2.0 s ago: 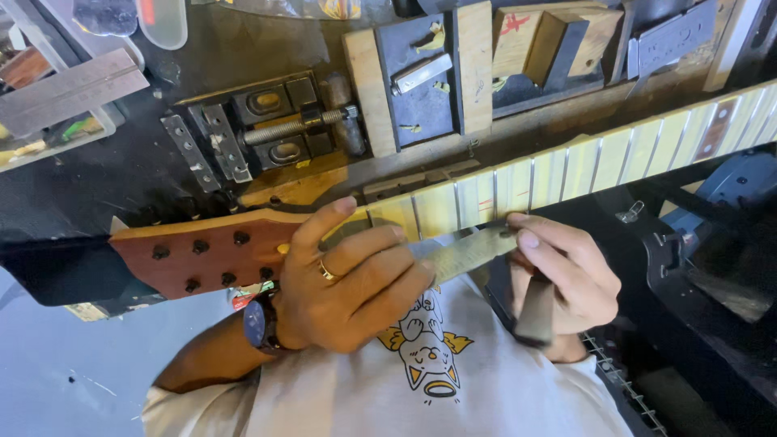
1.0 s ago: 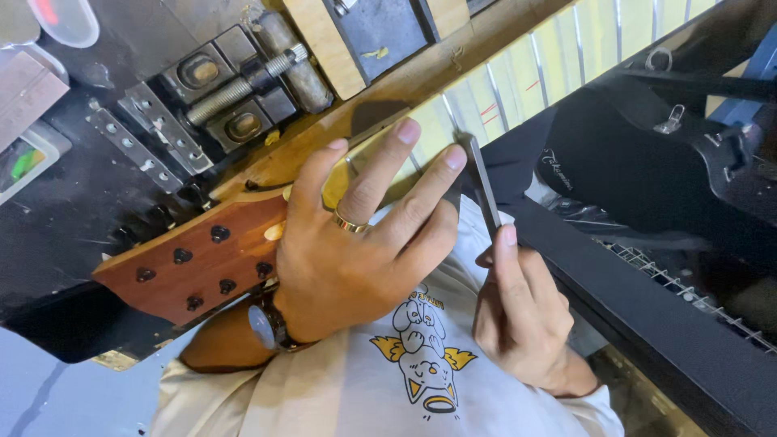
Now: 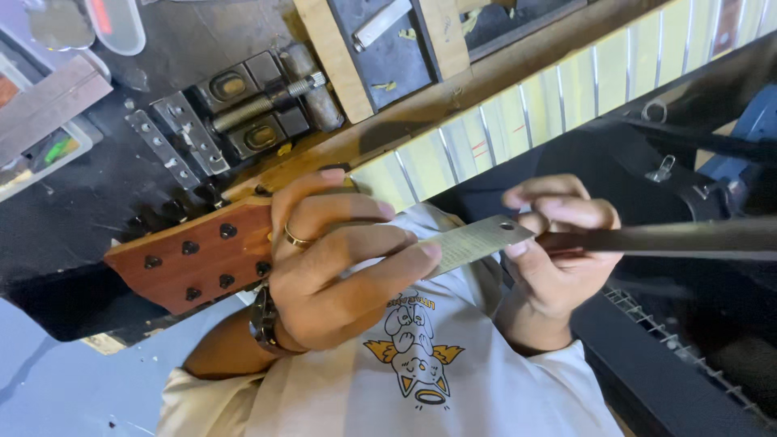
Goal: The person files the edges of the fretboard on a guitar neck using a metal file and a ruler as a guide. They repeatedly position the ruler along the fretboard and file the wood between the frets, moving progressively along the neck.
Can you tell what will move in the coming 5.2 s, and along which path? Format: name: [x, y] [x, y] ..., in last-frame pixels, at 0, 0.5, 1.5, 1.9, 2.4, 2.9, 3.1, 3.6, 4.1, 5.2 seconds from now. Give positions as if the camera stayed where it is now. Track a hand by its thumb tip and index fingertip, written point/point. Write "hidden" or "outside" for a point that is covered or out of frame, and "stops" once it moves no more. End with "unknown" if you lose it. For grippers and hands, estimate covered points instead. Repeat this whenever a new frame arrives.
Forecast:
dark metal fret file: [662, 240] [622, 260] [551, 248] [540, 262] [527, 263] [529, 265] [505, 288] [487, 288] [604, 241] [464, 162]
short steel ruler with hole: [461, 246] [456, 178] [456, 169] [454, 166] [456, 170] [452, 164] [424, 183] [414, 191] [434, 257] hidden
left hand: [395, 256]/[434, 254] [417, 208]/[423, 208] [417, 199]/[408, 200] [412, 195]/[410, 193] [418, 198]/[410, 201] [404, 190]/[405, 190] [373, 209]/[377, 208] [371, 217]/[366, 218] [412, 272]/[416, 267] [433, 236]/[422, 238]
right hand: [516, 234]/[548, 218] [526, 151]/[541, 163] [529, 148]/[533, 148] [533, 146]/[531, 145] [527, 152]/[537, 143] [527, 158]/[532, 144] [498, 169]/[504, 161] [487, 176]/[490, 168] [502, 241]/[523, 198] [487, 257]/[488, 221]

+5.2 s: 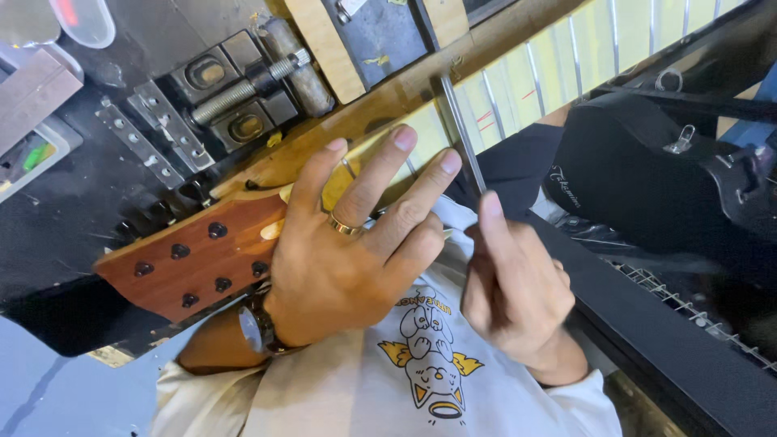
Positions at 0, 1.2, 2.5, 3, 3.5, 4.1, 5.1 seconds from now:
dark metal fret file: [464, 143] [474, 183] [470, 166] [508, 147] [478, 190] [486, 208] [736, 228]
left hand: [432, 228]/[422, 231] [448, 218]/[420, 235] [445, 221]/[421, 228] [451, 222]/[421, 231] [447, 223]/[424, 230] [448, 220]/[419, 230] [427, 249]/[447, 242]
right hand: [495, 247]/[494, 207] [497, 262]/[498, 224] [491, 256]/[496, 213] [509, 231]/[533, 189] [494, 262]/[498, 227] [496, 274]/[510, 241] [540, 200]/[546, 188]

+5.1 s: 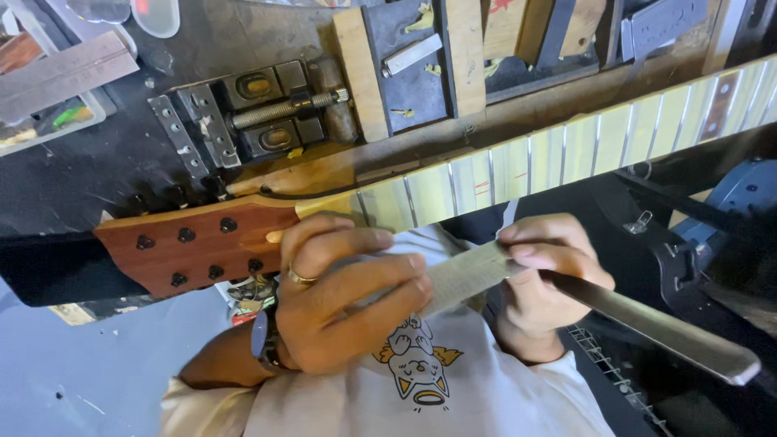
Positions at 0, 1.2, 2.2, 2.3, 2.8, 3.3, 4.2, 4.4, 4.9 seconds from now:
dark metal fret file: [643, 323] [539, 299] [537, 301] [534, 299] [533, 293] [531, 277] [511, 278] [524, 304] [517, 304]
short steel ruler with hole: [459, 278] [459, 201] [460, 204] [459, 204] [459, 193] [457, 185] [457, 185] [461, 208] [461, 207]
left hand: [408, 288]/[425, 285] [419, 222]/[413, 226] [421, 222]/[414, 227] [420, 220]/[413, 227] [420, 207]/[414, 216] [414, 199]/[417, 205] [416, 203]/[418, 205] [419, 226]/[415, 228] [421, 224]/[413, 233]
right hand: [506, 264]/[513, 254] [528, 194]/[537, 192] [529, 206]/[537, 202] [526, 206]/[538, 200] [528, 192]/[539, 189] [526, 195]/[540, 179] [524, 189]/[538, 177] [529, 206]/[540, 199] [531, 197]/[539, 198]

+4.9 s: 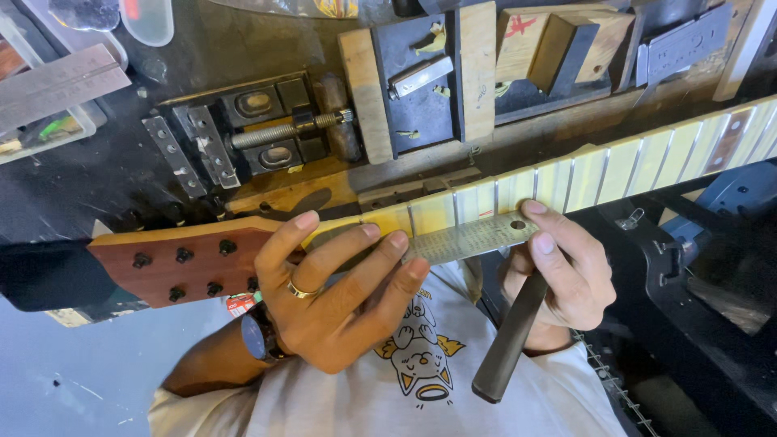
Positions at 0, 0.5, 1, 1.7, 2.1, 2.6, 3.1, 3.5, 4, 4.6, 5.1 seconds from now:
dark metal fret file: [511, 335] [511, 342] [513, 348] [508, 339] [502, 339] [500, 338] [469, 352] stops
short steel ruler with hole: [461, 240] [461, 250] [460, 255] [458, 256] [458, 256] [457, 259] [418, 266] [419, 268] [417, 264] [416, 258] [416, 258]
left hand: [422, 262]/[413, 270] [423, 277]/[414, 279] [419, 282]/[415, 285] [418, 284]/[418, 287] [414, 284]/[420, 284] [410, 289]/[416, 288] [367, 301]/[375, 291] [370, 303]/[374, 296] [369, 298]/[374, 290] [369, 288]/[369, 282] [370, 287]/[368, 282]
right hand: [531, 226]/[539, 234] [521, 258]/[535, 245] [517, 266]/[535, 251] [517, 266]/[534, 249] [523, 258]/[533, 250] [529, 249]/[531, 253] [485, 257]/[494, 258] [482, 269]/[493, 261] [482, 259]/[494, 256] [480, 254]/[493, 249] [486, 244]/[493, 252]

